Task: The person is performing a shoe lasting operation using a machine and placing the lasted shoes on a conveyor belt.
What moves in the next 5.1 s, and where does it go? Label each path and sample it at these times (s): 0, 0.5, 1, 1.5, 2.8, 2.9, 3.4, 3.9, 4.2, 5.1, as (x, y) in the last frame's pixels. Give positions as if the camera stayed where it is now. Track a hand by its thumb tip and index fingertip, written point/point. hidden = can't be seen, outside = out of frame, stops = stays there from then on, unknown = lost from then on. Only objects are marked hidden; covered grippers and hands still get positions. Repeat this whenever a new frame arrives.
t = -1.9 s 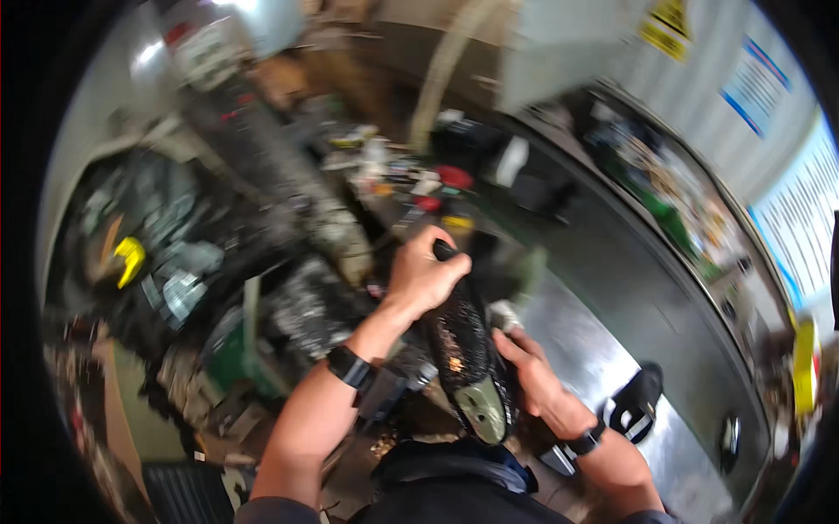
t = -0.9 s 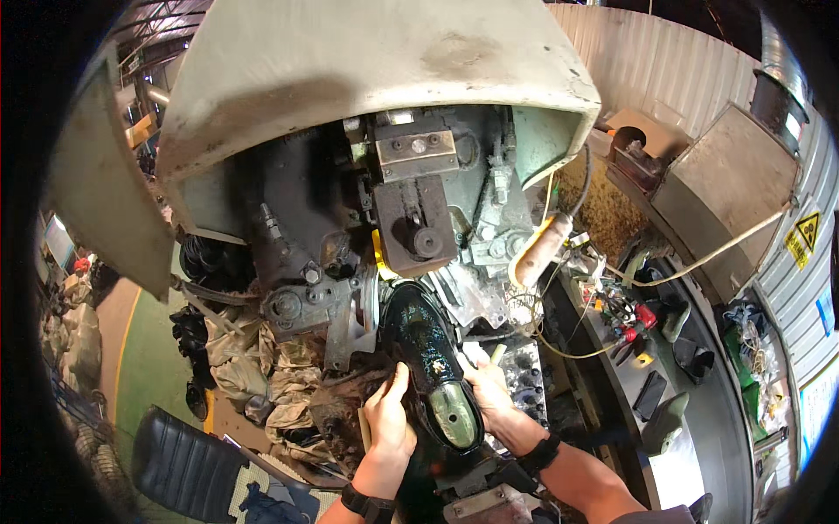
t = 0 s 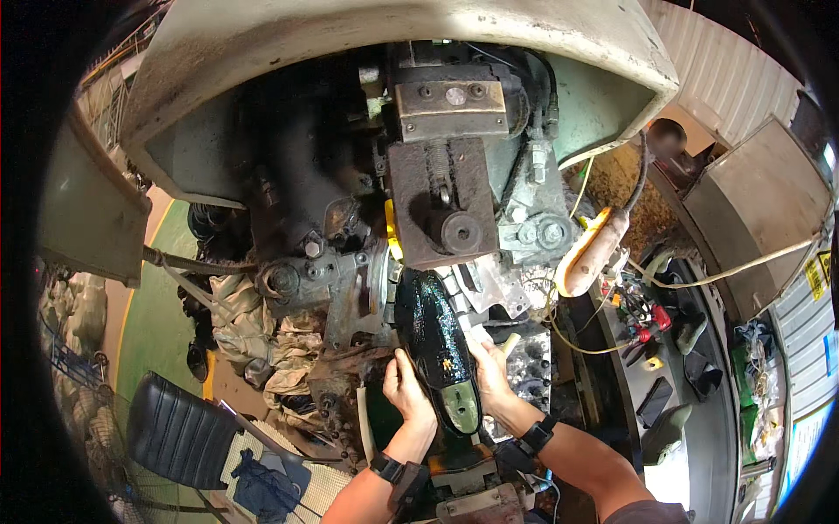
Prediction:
black shoe on green last: (439, 348) (441, 349) (439, 346) (439, 350) (437, 348) (437, 353) (436, 353) (418, 365) hidden hidden
glossy black shoe upper: (701, 376) (701, 376) (701, 376) (701, 376) (701, 376) (701, 376) (701, 376) (701, 376) (701, 376) (728, 455)
left hand: (396, 351)/(411, 359) (398, 349)/(417, 344) (410, 365)/(431, 350) (413, 363)/(431, 351) (481, 390)/(413, 355) (470, 391)/(413, 354) (468, 395)/(409, 353) (443, 385)/(399, 342) (441, 376)/(379, 338) (683, 386)/(687, 367)
right hand: (467, 335)/(460, 333) (476, 337)/(456, 339) (484, 354)/(453, 352) (485, 363)/(458, 358) (513, 406)/(526, 414) (511, 406)/(523, 415) (509, 406)/(518, 414) (602, 453)/(608, 440) (695, 438)/(697, 444) (695, 490)/(692, 484)

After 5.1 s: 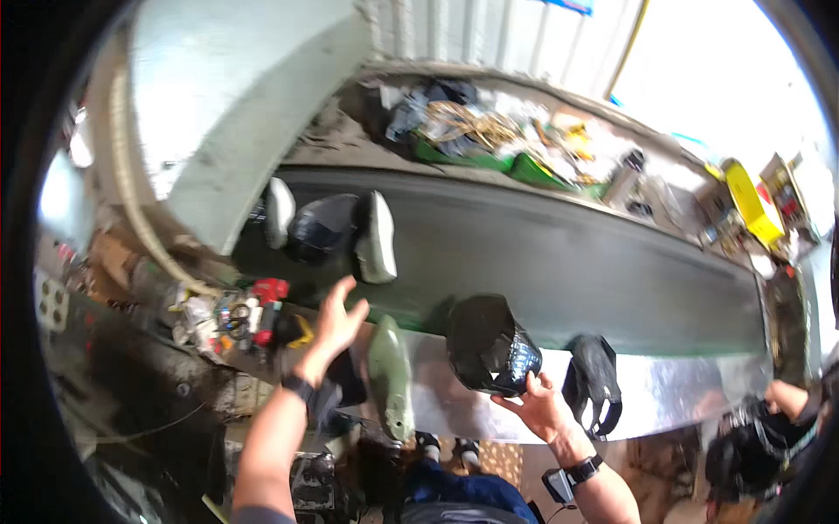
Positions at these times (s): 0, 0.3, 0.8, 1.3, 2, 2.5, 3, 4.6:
glossy black shoe upper: (492, 345) (538, 386) (565, 398) (529, 417) (486, 409) (484, 415) (461, 441) outside
green shoe last with white insole: (378, 238) (381, 229) (464, 352) (484, 376) (505, 451) (508, 452) (495, 498) outside
left hand: (363, 305)/(347, 281) (393, 266)/(358, 239) (450, 388)/(461, 368) (482, 379)/(501, 388) (465, 349)/(457, 355) (485, 369)/(465, 364) (437, 393)/(420, 388) outside
right hand: (531, 373)/(525, 358) (590, 430)/(575, 426) (615, 448)/(598, 443) (561, 472)/(570, 448) (486, 470)/(525, 430) (495, 471)/(518, 433) (497, 432)/(492, 416) outside

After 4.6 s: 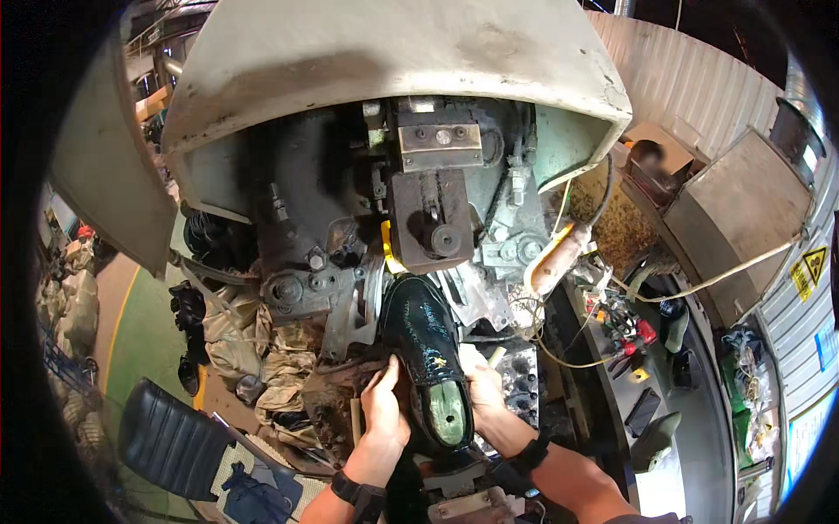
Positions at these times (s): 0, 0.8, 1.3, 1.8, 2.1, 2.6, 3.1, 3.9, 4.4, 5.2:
black shoe on green last: hidden hidden hidden hidden hidden hidden hidden (346, 512) outside (714, 522)
left hand: (395, 358)/(407, 354) (393, 363)/(404, 370) (389, 357)/(405, 353) (395, 366)/(427, 358) (394, 365)/(426, 356) (356, 392)/(355, 386) (373, 434)/(372, 425) (328, 501)/(330, 469) outside/(557, 480) (678, 504)/(678, 496)
right hand: (456, 358)/(454, 350) (459, 351)/(451, 346) (462, 353)/(442, 347) (464, 370)/(440, 365) (465, 375)/(448, 362) (505, 380)/(495, 383) (564, 405)/(560, 402) (530, 445)/(529, 440) outside/(566, 501) outside

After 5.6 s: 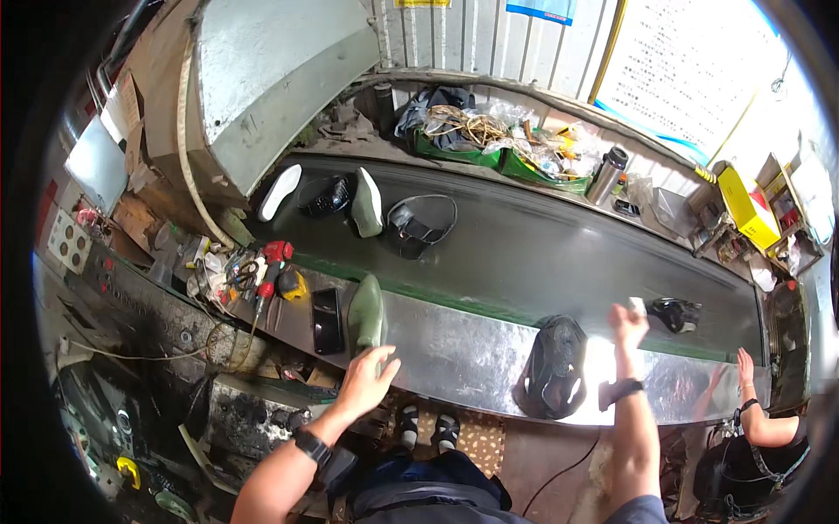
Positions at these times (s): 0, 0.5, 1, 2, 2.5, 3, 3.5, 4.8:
glossy black shoe upper: (422, 224) (434, 232) (488, 346) (493, 325) (432, 366) (454, 361) (467, 345) (459, 353)
green shoe last with white insole: (367, 203) (367, 203) (376, 204) (450, 316) (450, 316) (450, 316) hidden (471, 386)
left hand: (398, 363)/(392, 348) (452, 270)/(456, 258) (385, 235)/(362, 210) (510, 321)/(523, 321) (425, 326)/(435, 341) (443, 358)/(452, 350) (445, 292)/(436, 341) (452, 296)/(446, 301)
right hand: (615, 308)/(618, 308) (488, 397)/(504, 385) (498, 388)/(510, 381) (512, 373)/(540, 333) (439, 443)/(473, 427) (466, 415)/(495, 403) (446, 394)/(480, 382) (452, 417)/(484, 385)

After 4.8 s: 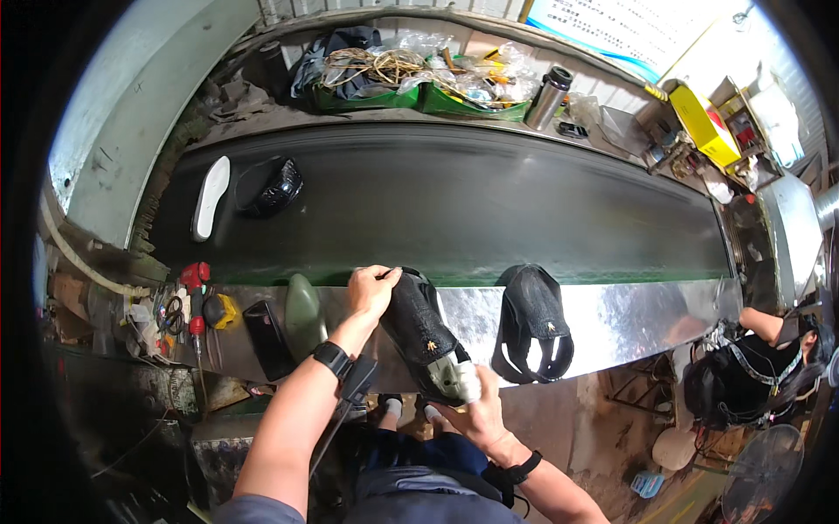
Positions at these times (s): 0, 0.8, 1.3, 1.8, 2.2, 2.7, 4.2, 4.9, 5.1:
glossy black shoe upper: (419, 327) (412, 360) (313, 457) outside outside outside stops
green shoe last with white insole: (447, 373) (450, 402) (380, 519) outside outside outside stops
left hand: (396, 270)/(390, 276) (398, 312)/(380, 306) (252, 424)/(232, 416) unknown
right hand: (437, 409)/(462, 370) (442, 423)/(457, 374) (338, 450)/(337, 437) outside outside outside outside outside/(221, 512) (237, 462)/(232, 433)

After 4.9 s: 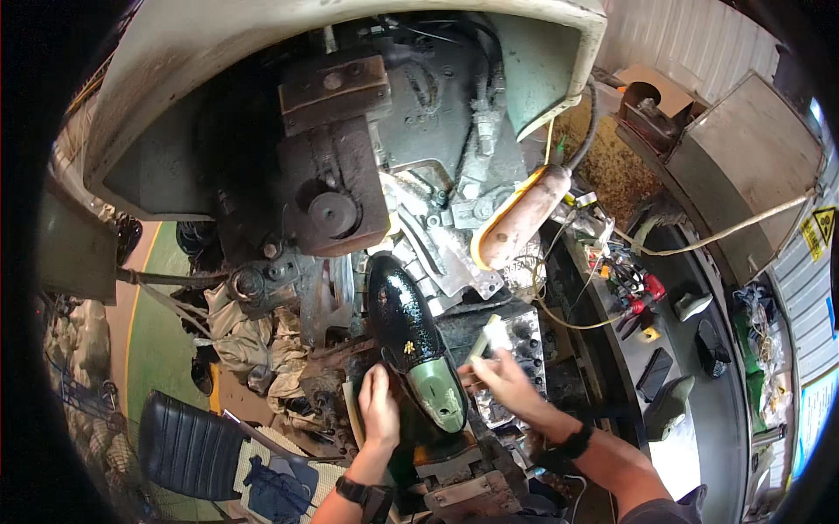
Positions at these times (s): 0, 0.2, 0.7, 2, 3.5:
glossy black shoe upper: hidden hidden hidden (332, 488) outside
green shoe last with white insole: hidden hidden hidden (320, 480) outside
left hand: (372, 370)/(385, 359) (368, 402)/(370, 394) (363, 464)/(366, 463) (303, 505)/(281, 464) (651, 441)/(653, 425)
right hand: (481, 361)/(485, 354) (535, 362)/(551, 350) (540, 418)/(538, 414) (568, 422)/(564, 407) outside

